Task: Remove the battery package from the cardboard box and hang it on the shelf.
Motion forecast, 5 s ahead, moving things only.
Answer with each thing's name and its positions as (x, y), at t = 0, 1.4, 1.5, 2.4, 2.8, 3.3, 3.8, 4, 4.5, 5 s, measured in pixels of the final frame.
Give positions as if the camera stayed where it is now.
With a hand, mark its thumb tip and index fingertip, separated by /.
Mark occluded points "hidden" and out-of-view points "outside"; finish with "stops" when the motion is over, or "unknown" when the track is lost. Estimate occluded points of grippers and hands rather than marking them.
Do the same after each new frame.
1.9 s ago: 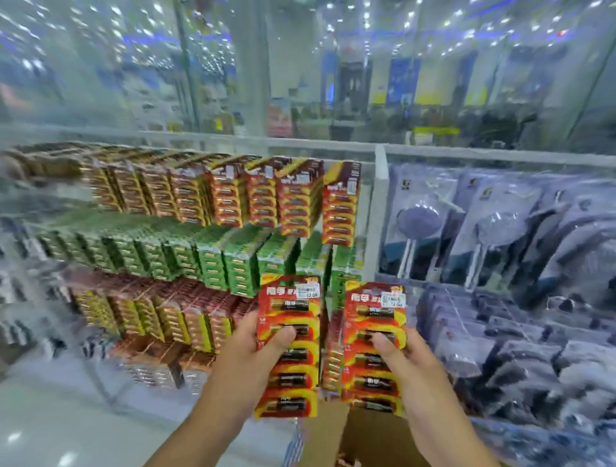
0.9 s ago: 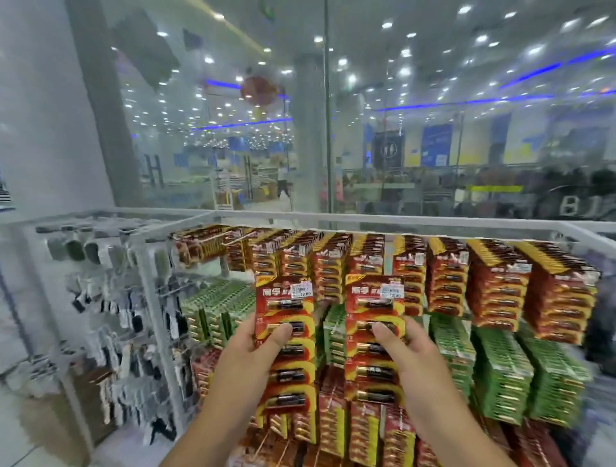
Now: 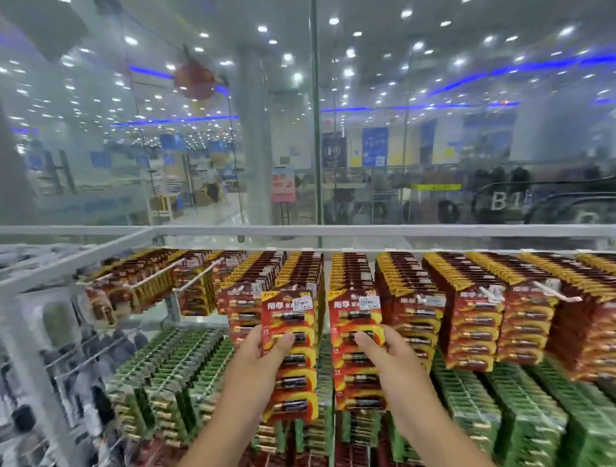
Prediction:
red and yellow battery pack: (290, 356) (299, 324) stops
red and yellow battery pack: (358, 350) (352, 326) (354, 327) hidden hidden hidden hidden hidden hidden hidden
left hand: (290, 326)/(284, 323) (286, 345)/(279, 335) (286, 347)/(282, 337) outside outside outside outside outside outside outside
right hand: (360, 319)/(373, 311) (347, 322)/(349, 335) (348, 333)/(360, 335) outside unknown

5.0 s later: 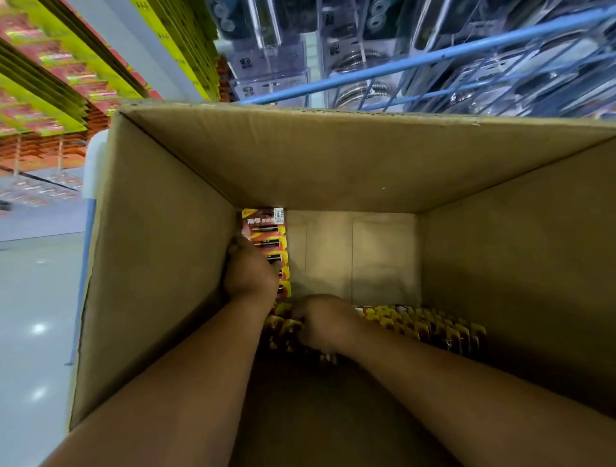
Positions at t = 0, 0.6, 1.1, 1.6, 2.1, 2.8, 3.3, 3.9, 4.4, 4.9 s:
red and yellow battery pack: (267, 252) (286, 257) hidden hidden hidden hidden hidden hidden hidden hidden
red and yellow battery pack: (313, 325) (368, 279) hidden hidden hidden hidden hidden hidden hidden hidden
left hand: (284, 264)/(241, 241) (300, 254)/(283, 234) outside unknown
right hand: (296, 334)/(298, 326) (369, 295)/(358, 263) unknown

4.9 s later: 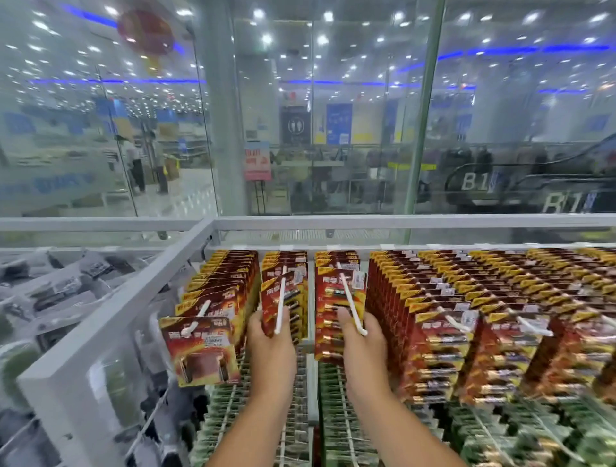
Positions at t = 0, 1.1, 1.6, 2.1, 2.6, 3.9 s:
red and yellow battery pack: (340, 314) (335, 301) (335, 301) hidden hidden hidden
left hand: (283, 305)/(274, 304) (305, 391)/(292, 371) outside outside outside outside
right hand: (340, 305)/(346, 300) (352, 385)/(366, 369) outside unknown

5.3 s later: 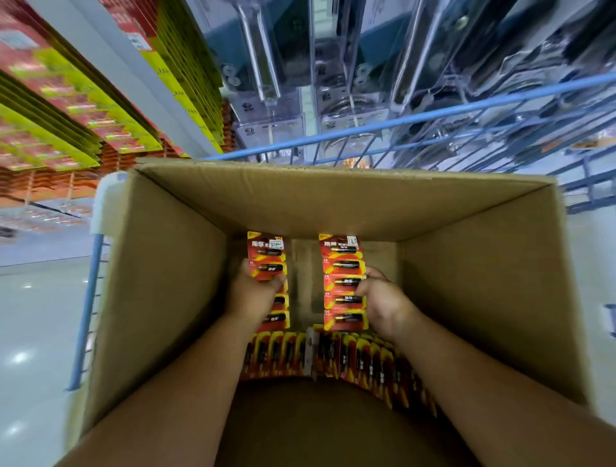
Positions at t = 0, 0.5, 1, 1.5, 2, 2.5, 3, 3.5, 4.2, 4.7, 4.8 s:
red and yellow battery pack: (269, 282) (129, 391) hidden hidden hidden hidden hidden hidden hidden hidden hidden
red and yellow battery pack: (344, 282) (411, 396) hidden hidden hidden hidden hidden hidden hidden hidden hidden
left hand: (283, 272)/(265, 261) (180, 311)/(184, 293) unknown
right hand: (355, 292)/(350, 270) (396, 324)/(388, 299) unknown

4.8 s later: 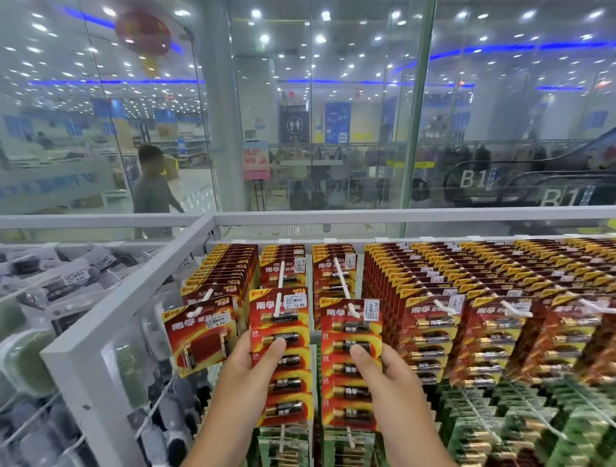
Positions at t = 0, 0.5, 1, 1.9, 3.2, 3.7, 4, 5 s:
red and yellow battery pack: (281, 356) (285, 305) stops
red and yellow battery pack: (351, 364) (337, 308) (335, 298) stops
left hand: (282, 332)/(278, 321) (280, 295)/(275, 290) (278, 295)/(263, 294) (335, 371)/(330, 358) outside outside outside outside
right hand: (352, 342)/(345, 337) (345, 299)/(346, 295) (342, 289)/(347, 289) (398, 385)/(400, 369) unknown

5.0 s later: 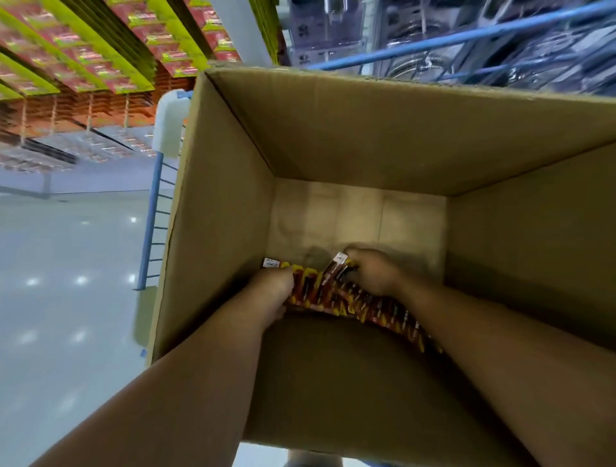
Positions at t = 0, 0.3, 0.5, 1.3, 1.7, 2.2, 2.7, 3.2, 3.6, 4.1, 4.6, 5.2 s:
red and yellow battery pack: (274, 279) (279, 281) (278, 282) (315, 242) (157, 212) hidden hidden hidden hidden hidden hidden hidden
red and yellow battery pack: (332, 277) (369, 255) (371, 251) (394, 253) (488, 181) hidden hidden hidden hidden hidden hidden hidden
left hand: (289, 268)/(287, 283) (311, 273)/(299, 277) (315, 271)/(306, 283) (306, 223)/(307, 213) (116, 120)/(159, 102) unknown
right hand: (344, 276)/(341, 264) (364, 234)/(365, 229) (369, 227)/(368, 225) (389, 227)/(393, 222) (515, 95)/(482, 44) unknown

